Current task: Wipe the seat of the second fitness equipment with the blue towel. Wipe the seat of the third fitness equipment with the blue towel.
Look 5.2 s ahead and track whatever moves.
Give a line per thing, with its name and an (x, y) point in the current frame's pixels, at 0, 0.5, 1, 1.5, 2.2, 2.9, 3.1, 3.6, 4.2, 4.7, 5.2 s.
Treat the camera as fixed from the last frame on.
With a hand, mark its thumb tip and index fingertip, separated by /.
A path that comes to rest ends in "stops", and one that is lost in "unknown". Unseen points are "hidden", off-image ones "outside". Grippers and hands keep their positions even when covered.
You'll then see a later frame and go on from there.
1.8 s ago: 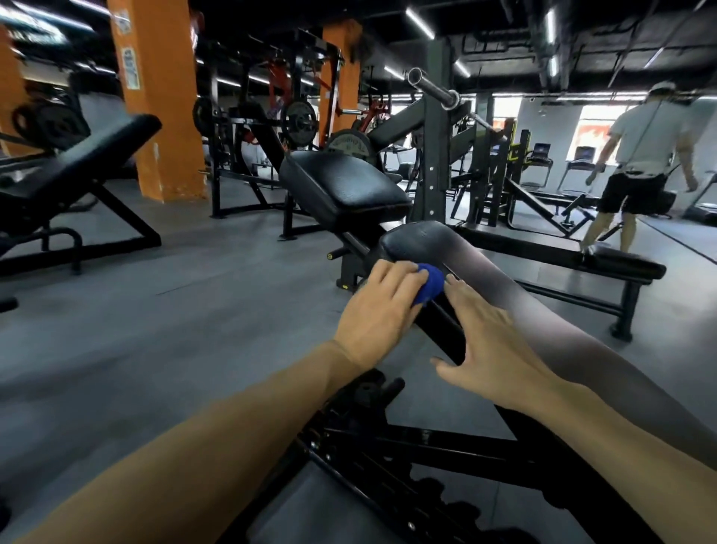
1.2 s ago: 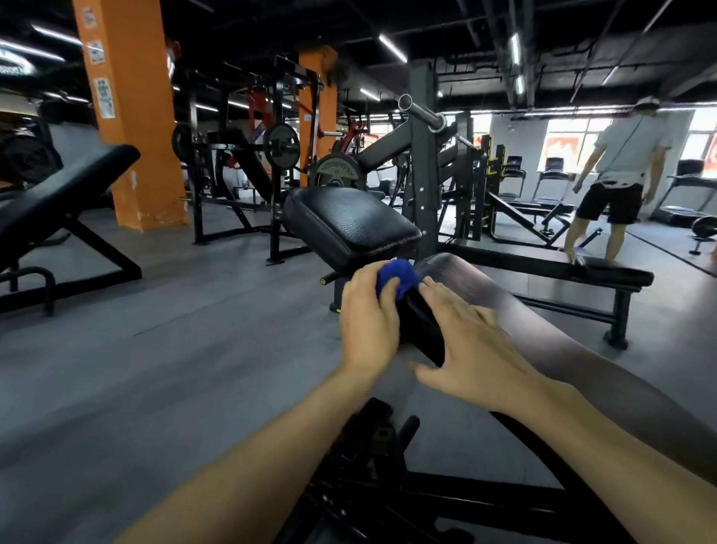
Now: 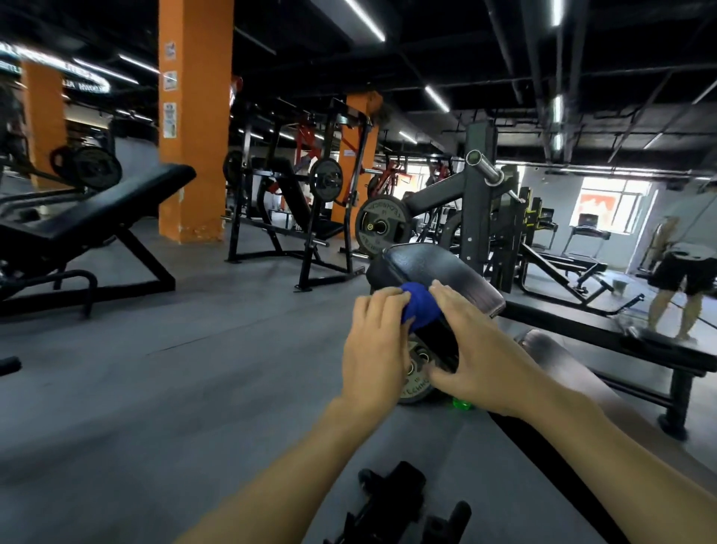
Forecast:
blue towel: (418, 305) (392, 268) (441, 310) (495, 346) (608, 468) (605, 473) (567, 461) (433, 519) hidden hidden hidden
left hand: (402, 320)/(405, 302) (377, 267)/(383, 253) (426, 325)/(427, 303) (474, 350)/(484, 333) (600, 492)/(599, 456) (581, 494)/(597, 437) (550, 484)/(546, 428) (387, 537)/(359, 462) unknown
right hand: (424, 364)/(432, 281) (428, 360)/(433, 283) (453, 387)/(470, 304) (517, 450)/(543, 360) (579, 535)/(601, 425) (604, 500)/(604, 439) (578, 484)/(580, 441) outside/(440, 491) unknown

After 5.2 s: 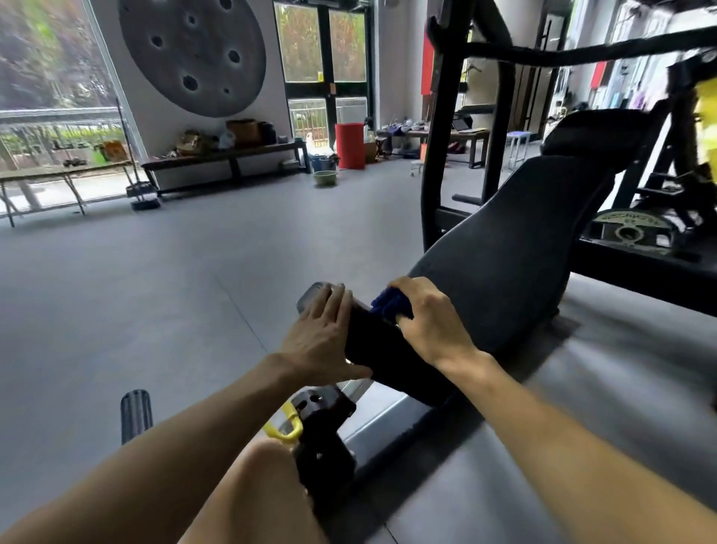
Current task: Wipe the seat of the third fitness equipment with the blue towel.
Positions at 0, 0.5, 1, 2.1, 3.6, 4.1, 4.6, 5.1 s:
blue towel: (391, 304) (376, 313) (374, 306) (390, 310) (355, 285) (353, 288) (360, 287) (363, 301)
left hand: (375, 366)/(348, 286) (378, 365)/(357, 301) (367, 361)/(355, 301) (374, 320)/(354, 305) (352, 281)/(328, 292) (361, 276)/(338, 291) (381, 289)/(342, 288) (375, 296)/(341, 295)
right hand: (401, 316)/(387, 296) (377, 327)/(378, 307) (368, 322)/(367, 301) (396, 332)/(390, 313) (365, 302)/(349, 285) (361, 298)/(347, 287) (371, 302)/(355, 286) (376, 315)/(362, 301)

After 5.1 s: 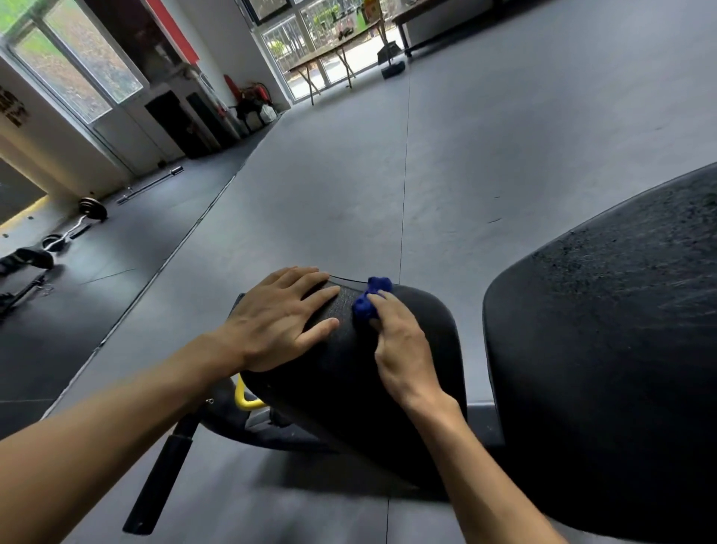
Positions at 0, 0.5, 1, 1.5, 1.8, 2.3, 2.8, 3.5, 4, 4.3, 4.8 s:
blue towel: (371, 299) (418, 326) (438, 347) (412, 376) (445, 388) (453, 429) (437, 462) (443, 442) (440, 317) (426, 292) (403, 416)
left hand: (336, 316)/(330, 288) (332, 323)/(333, 289) (346, 332)/(359, 302) (344, 334)/(357, 304) (337, 376)/(346, 335) (344, 365)/(344, 339) (331, 365)/(339, 346) (336, 354)/(348, 332) (349, 362)/(354, 327) stops
right hand: (383, 324)/(374, 297) (421, 353)/(419, 329) (436, 373)/(433, 350) (406, 413)/(412, 378) (443, 422)/(449, 388) (446, 467)/(457, 429) (430, 512)/(437, 469) (434, 470)/(439, 438) (441, 328)/(435, 323) (427, 294)/(427, 295) (391, 445)/(396, 407)

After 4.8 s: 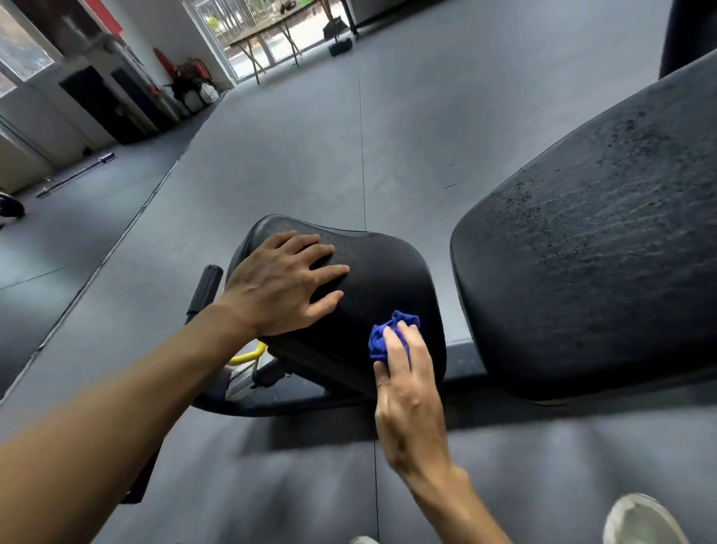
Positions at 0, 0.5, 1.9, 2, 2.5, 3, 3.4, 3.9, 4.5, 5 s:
blue towel: (391, 335) (372, 240) (333, 225) (332, 226) (332, 317) (308, 216) (290, 261) (265, 287) (236, 255) (312, 306)
left hand: (338, 294)/(338, 269) (337, 291)/(335, 264) (296, 265)/(301, 249) (295, 266)/(301, 251) (295, 275)/(297, 253) (275, 273)/(284, 249) (272, 271)/(256, 239) (282, 346)/(229, 248) (293, 354)/(227, 260) (294, 356)/(229, 270)
right hand: (382, 361)/(384, 330) (369, 243)/(370, 242) (334, 219)/(333, 232) (334, 223)/(332, 233) (322, 359)/(320, 314) (305, 215)/(303, 220) (290, 275)/(283, 245) (255, 311)/(256, 265) (235, 262)/(231, 254) (329, 357)/(296, 313)

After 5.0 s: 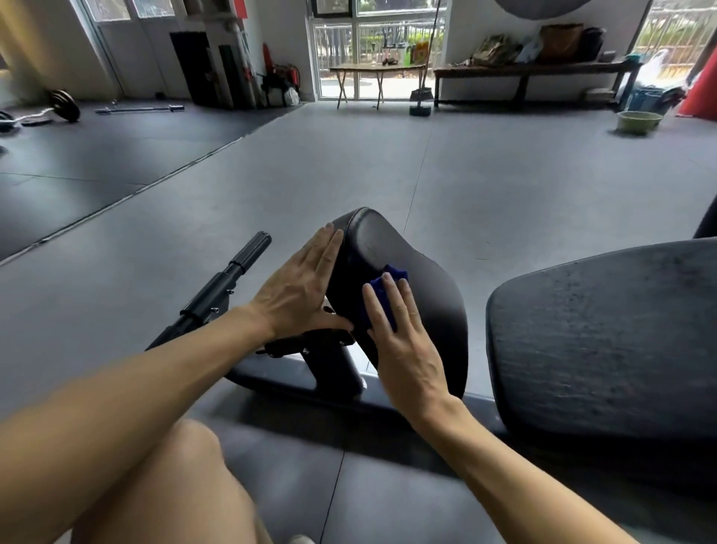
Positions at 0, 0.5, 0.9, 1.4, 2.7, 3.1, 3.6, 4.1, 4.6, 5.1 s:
blue towel: (385, 289) (440, 375) (475, 429) (520, 384) (594, 383) (599, 370) (603, 356) (594, 336) (589, 317) (570, 304)
left hand: (355, 324)/(334, 232) (368, 350)/(408, 302) (382, 376)/(426, 333) (462, 388)/(482, 344) (489, 376)/(519, 350) (502, 398)/(516, 349) (507, 403)/(503, 342) (504, 402)/(496, 342) stops
right hand: (377, 339)/(373, 289) (466, 427)/(427, 375) (502, 480)/(465, 433) (536, 406)/(523, 365) (590, 415)/(596, 386) (604, 405)/(602, 375) (612, 389)/(608, 357) (605, 364)/(597, 342) (607, 338)/(592, 310) (587, 321)/(577, 291)

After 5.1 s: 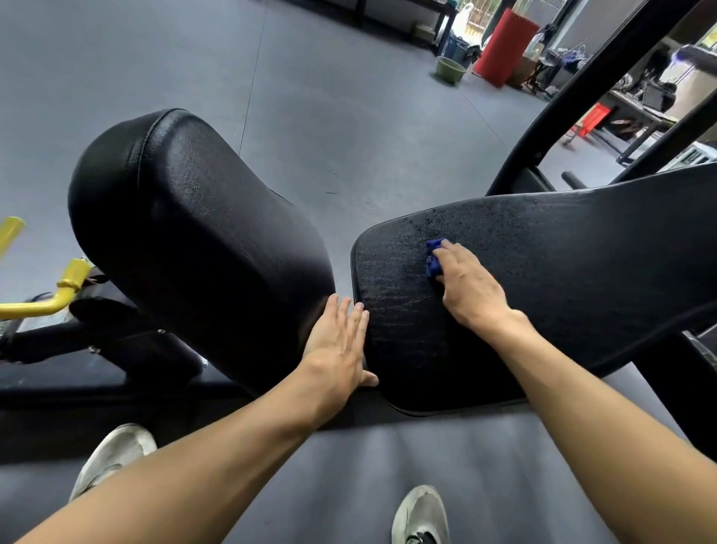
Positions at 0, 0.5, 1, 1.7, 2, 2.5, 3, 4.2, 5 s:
blue towel: (435, 257) (420, 243) (390, 229) (359, 235) (348, 280) (380, 372) (367, 282) (425, 371) (377, 225)
left hand: (375, 370)/(365, 303) (373, 370)/(364, 304) (373, 372)/(365, 306) (372, 371)/(364, 306) (372, 371)/(354, 306) (363, 376)/(353, 291) (362, 363)/(361, 289) (387, 384)/(364, 301) (398, 379)/(383, 282)
right hand: (449, 275)/(441, 244) (424, 261)/(419, 235) (396, 242)/(389, 226) (368, 248)/(357, 239) (353, 294)/(345, 285) (407, 405)/(379, 384) (373, 297)/(368, 288) (433, 408)/(420, 375) (385, 228)/(376, 230)

